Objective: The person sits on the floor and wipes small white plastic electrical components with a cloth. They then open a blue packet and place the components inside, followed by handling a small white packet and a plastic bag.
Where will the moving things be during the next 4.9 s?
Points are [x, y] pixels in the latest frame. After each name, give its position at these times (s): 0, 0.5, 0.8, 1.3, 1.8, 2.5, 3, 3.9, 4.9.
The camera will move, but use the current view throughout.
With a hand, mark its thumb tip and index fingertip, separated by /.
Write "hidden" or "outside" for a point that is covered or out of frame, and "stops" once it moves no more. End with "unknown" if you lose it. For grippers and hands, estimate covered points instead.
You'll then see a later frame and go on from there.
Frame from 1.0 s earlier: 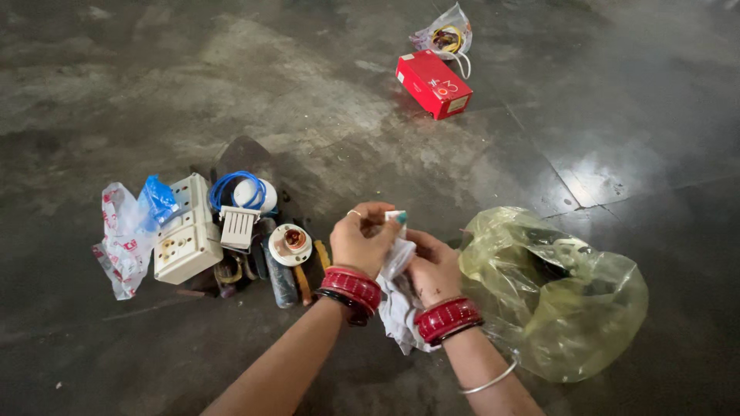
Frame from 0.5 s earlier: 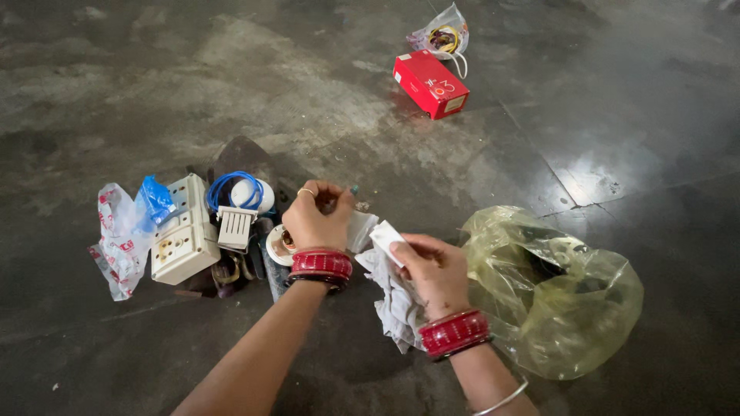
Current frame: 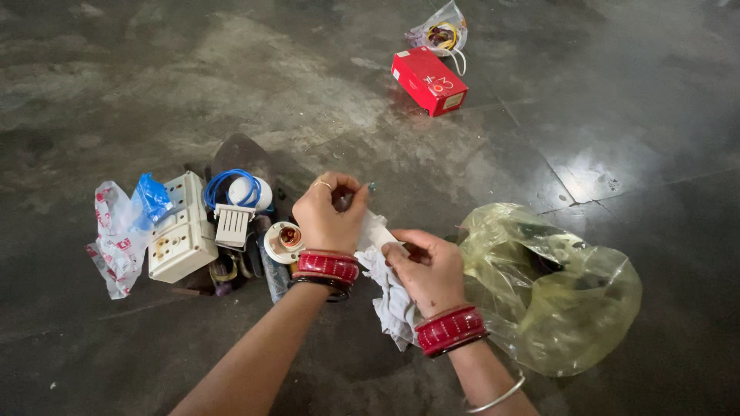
small white plastic component: [383, 239] [384, 250] [392, 252] [414, 256] [416, 249] [419, 239] [416, 246] [414, 253] [422, 243]
small translucent plastic packet: [369, 224] [379, 239] [383, 235] [390, 216] [410, 216] [417, 211] [419, 218] [419, 222] [423, 212]
left hand: [365, 187]/[353, 187] [390, 203]/[383, 193] [390, 205]/[385, 190] [398, 203]/[391, 190] [416, 233]/[411, 222] [399, 219]/[409, 203] [398, 220]/[408, 208] [397, 218]/[408, 206] [410, 231]/[413, 218]
right hand: [387, 249]/[390, 236] [381, 259]/[388, 235] [391, 246]/[392, 228] [412, 237]/[415, 229] [430, 224]/[432, 222] [422, 232]/[424, 216] [420, 234]/[423, 221] [421, 236]/[426, 227] [436, 228]/[436, 218]

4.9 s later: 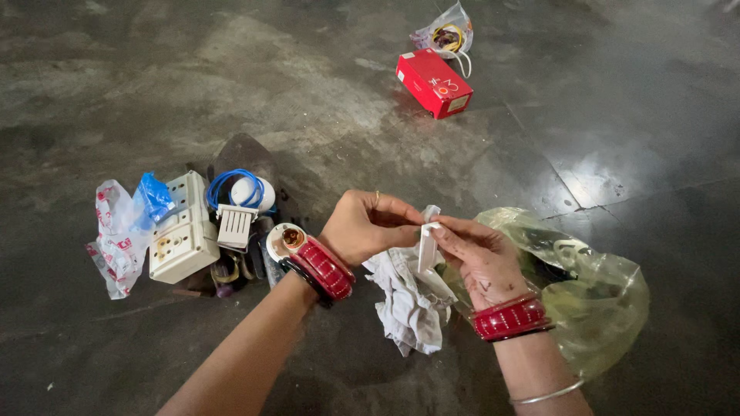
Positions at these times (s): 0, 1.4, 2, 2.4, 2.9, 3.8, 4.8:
small white plastic component: [428, 246] [424, 249] [437, 257] [446, 254] [441, 241] [428, 227] hidden
small translucent plastic packet: [430, 215] [430, 218] [434, 216] [417, 215] [432, 216] [437, 227] [428, 239]
left hand: [417, 234]/[420, 221] [412, 229]/[416, 221] [424, 232]/[422, 230] [426, 250]/[433, 249] [437, 251]/[442, 236] [418, 235]/[420, 225] [413, 228]/[409, 207]
right hand: [442, 232]/[443, 221] [444, 235]/[439, 227] [448, 228]/[452, 226] [452, 226]/[455, 222] [468, 230]/[467, 227] [443, 226]/[434, 228] [443, 243]/[449, 236]

